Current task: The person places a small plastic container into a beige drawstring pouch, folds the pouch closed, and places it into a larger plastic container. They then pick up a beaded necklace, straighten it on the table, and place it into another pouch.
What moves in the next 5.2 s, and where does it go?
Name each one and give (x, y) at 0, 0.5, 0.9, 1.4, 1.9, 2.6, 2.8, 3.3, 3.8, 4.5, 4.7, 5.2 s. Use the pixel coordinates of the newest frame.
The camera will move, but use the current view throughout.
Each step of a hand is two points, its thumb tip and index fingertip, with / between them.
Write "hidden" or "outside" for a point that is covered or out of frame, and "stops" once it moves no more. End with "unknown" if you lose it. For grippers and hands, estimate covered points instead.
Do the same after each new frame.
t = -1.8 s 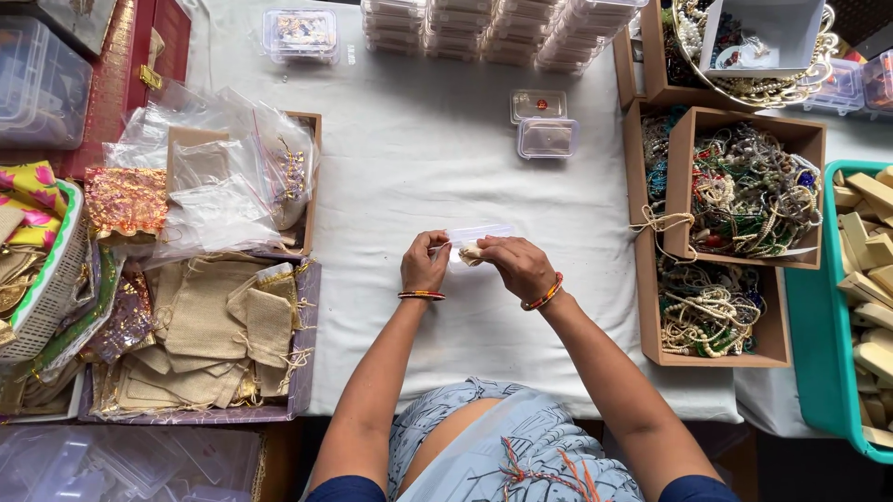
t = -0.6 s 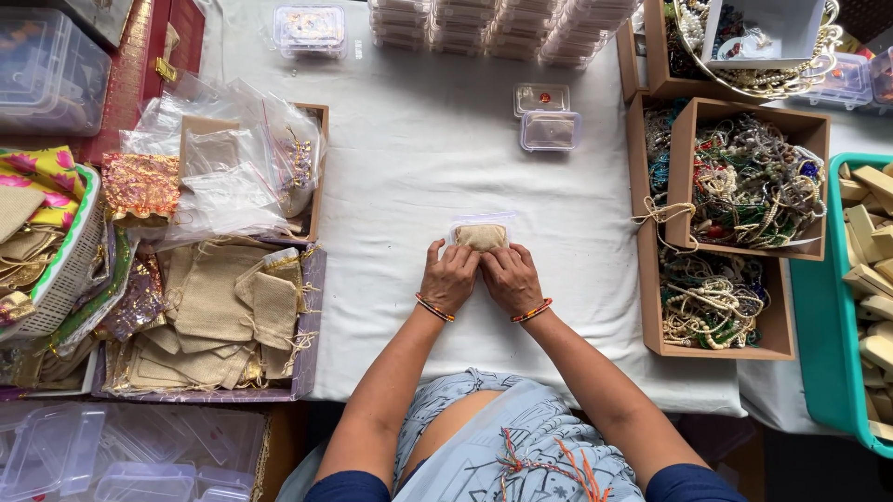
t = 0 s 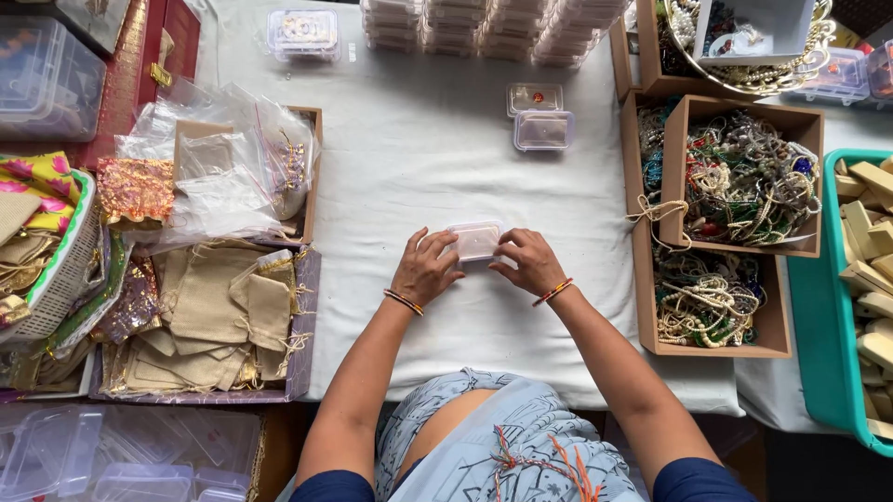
clear plastic lidded container: (474, 243) (476, 249) (479, 252) (463, 246) outside outside outside stops
dark beaded necklace: hidden hidden hidden hidden hidden hidden hidden hidden hidden (743, 156) (804, 120) (512, 214)
left hand: (461, 275)/(455, 256) (462, 275)/(452, 250) (464, 276)/(454, 254) (464, 274)/(460, 235) (472, 259)/(453, 218) (473, 266)/(460, 236) (464, 259)/(455, 236) (454, 242)/(447, 223) (455, 261)/(451, 236) (447, 264)/(446, 239) (448, 264)/(445, 239) (401, 243)/(386, 227)
right hand: (491, 269)/(498, 256) (495, 272)/(495, 248) (496, 278)/(491, 242) (481, 267)/(475, 233) (416, 30)/outside (412, 24)/outside (412, 110)/(403, 65) (774, 163)/(781, 158) (724, 174)/(744, 185) (745, 125)/(748, 119) (839, 70)/(853, 59) (597, 151)/(593, 132)

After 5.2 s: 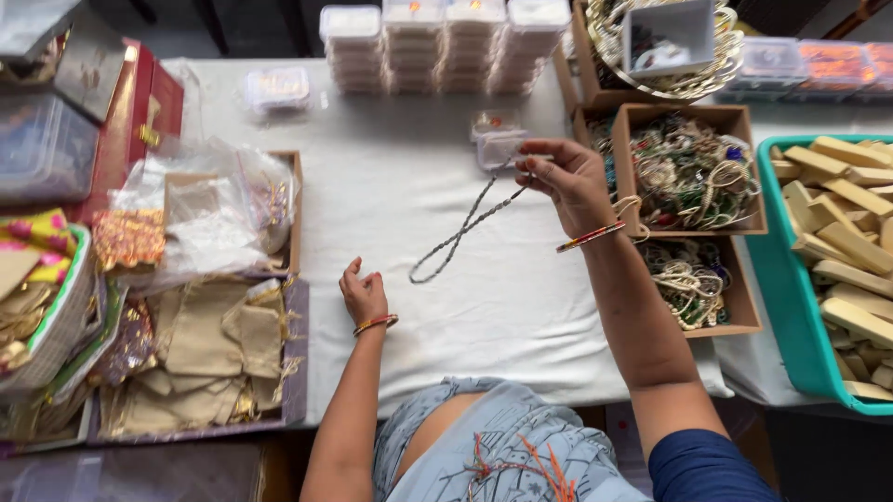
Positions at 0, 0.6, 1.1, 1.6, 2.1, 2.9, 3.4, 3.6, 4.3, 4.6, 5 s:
dark beaded necklace: (465, 229) (452, 254) (431, 265) (439, 261) (453, 257) (458, 265) (449, 258) (446, 269) (452, 265) (465, 263) (456, 257)
left hand: (376, 273)/(359, 259) (453, 306)/(444, 291) (406, 273)/(386, 250) (419, 281)/(401, 249) (423, 287)/(415, 256) (403, 281)/(421, 262) (407, 274)/(399, 255) (432, 281)/(422, 260) (435, 284)/(437, 261) (429, 293)/(421, 271) (456, 309)/(451, 271)
right hand: (531, 161)/(527, 145) (478, 268)/(469, 248) (457, 278)/(459, 251) (459, 269)/(470, 235) (486, 266)/(493, 262) (486, 269)/(514, 235) (488, 272)/(493, 256) (471, 290)/(477, 282) (469, 286)/(472, 264) (500, 273)/(503, 248) (458, 289)/(463, 252)

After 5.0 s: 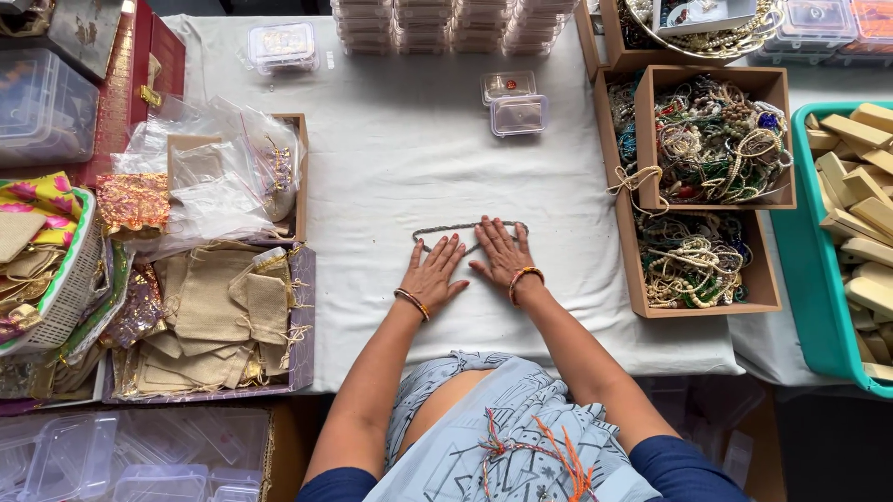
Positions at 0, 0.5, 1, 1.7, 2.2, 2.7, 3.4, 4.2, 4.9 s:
dark beaded necklace: (467, 229) (489, 232) (471, 241) (459, 239) (462, 238) (478, 234) (466, 233) (471, 232) (471, 251)
left hand: (466, 282)/(462, 243) (461, 302)/(451, 253) (465, 275)/(452, 235) (450, 281)/(441, 241) (452, 281)/(442, 240) (445, 265)/(416, 231) (440, 239)/(424, 217) (429, 258)/(433, 247) (455, 234)/(459, 228)
right hand: (469, 262)/(475, 225) (459, 270)/(463, 229) (465, 268)/(473, 232) (464, 279)/(467, 238) (457, 269)/(465, 230) (474, 271)/(481, 242) (489, 258)/(498, 236) (497, 241)/(502, 220) (483, 222)/(478, 217)

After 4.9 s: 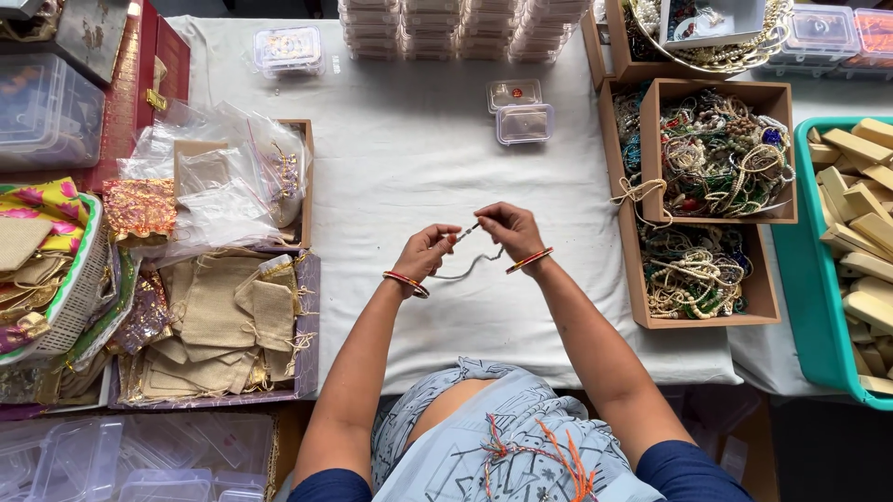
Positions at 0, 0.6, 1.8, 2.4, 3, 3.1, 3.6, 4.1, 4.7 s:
dark beaded necklace: (467, 252) (458, 262) (453, 259) (459, 256) (471, 246) (480, 254) (472, 267) (474, 273) (470, 259)
left hand: (452, 235)/(457, 229) (431, 260)/(424, 243) (412, 248)/(405, 244) (412, 249)/(404, 244) (477, 235)/(471, 223) (475, 240)/(469, 234) (479, 258)/(464, 260) (482, 256)/(464, 260) (457, 252)/(441, 264)
right hand: (481, 223)/(475, 218) (454, 260)/(468, 218) (474, 252)/(501, 218) (457, 273)/(468, 234) (469, 257)/(469, 222) (486, 238)/(484, 234) (479, 263)/(478, 255) (478, 261)/(474, 245) (492, 239)/(489, 245)

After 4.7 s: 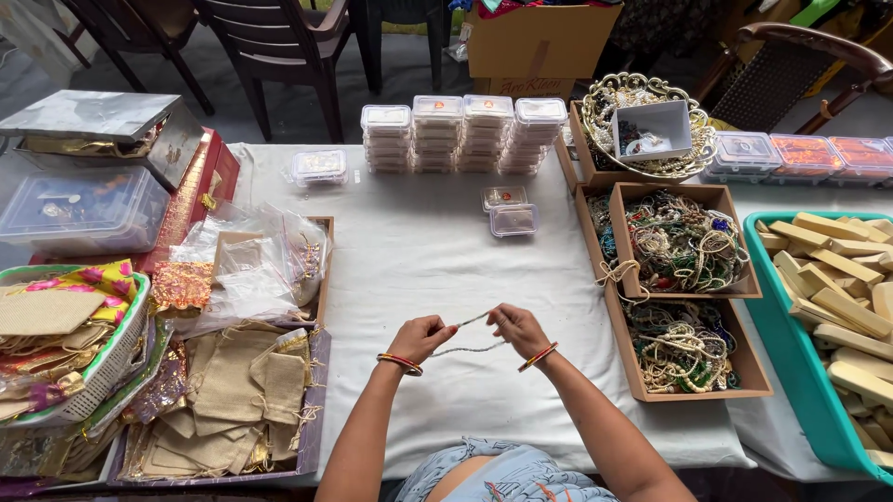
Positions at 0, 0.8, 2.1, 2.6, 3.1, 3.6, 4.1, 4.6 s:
dark beaded necklace: (469, 336) (485, 340) (463, 336) (457, 324) (461, 325) (468, 319) (478, 320) (476, 328)
left hand: (456, 328)/(442, 340) (479, 337)/(466, 347) (451, 316)/(434, 325) (430, 329)/(427, 312) (428, 329)/(423, 317) (425, 326)/(419, 316) (444, 323)/(450, 320) (440, 326)/(439, 316)
right hand: (488, 317)/(486, 323) (490, 309)/(492, 295) (480, 306)/(484, 314) (447, 314)/(461, 280) (486, 330)/(488, 301) (483, 346)/(493, 311) (451, 333)/(451, 313) (513, 298)/(515, 306)

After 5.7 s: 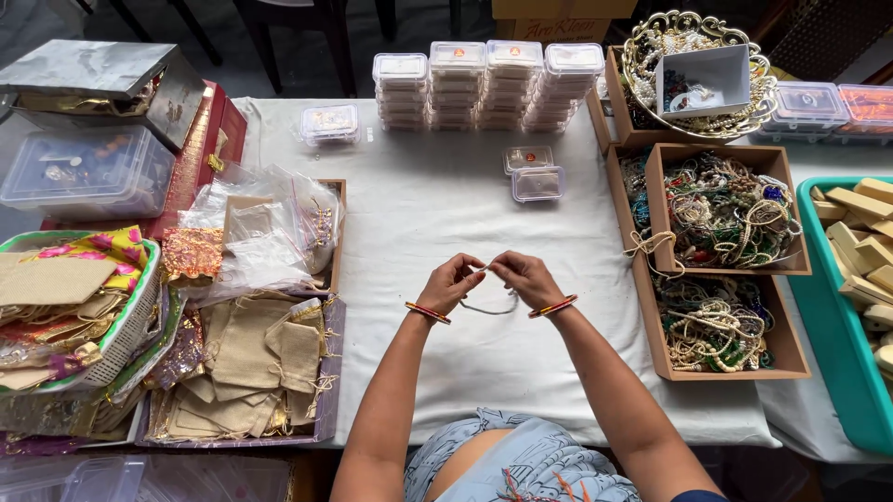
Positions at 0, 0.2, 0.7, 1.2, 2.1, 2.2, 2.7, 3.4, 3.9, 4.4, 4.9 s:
dark beaded necklace: (488, 294) (496, 274) (495, 296) (497, 300) (489, 295) (496, 294) (484, 292) (497, 286) (502, 283) (488, 283) (485, 289)
left hand: (481, 272)/(481, 270) (460, 276)/(461, 281) (454, 303)/(451, 294) (470, 292)/(469, 288) (449, 299)/(444, 280) (447, 299)/(443, 282) (445, 295)/(441, 284) (466, 280)/(465, 279) (461, 290)/(462, 294) (449, 285)/(446, 276) (454, 289)/(448, 284)
right hand: (493, 267)/(491, 268) (554, 232)/(546, 241) (457, 311)/(470, 269) (519, 287)/(537, 254) (466, 302)/(480, 262) (455, 322)/(461, 280) (512, 286)/(537, 256) (519, 283)/(540, 253) (545, 248)/(540, 257) (474, 286)/(487, 251) (509, 294)/(512, 263)

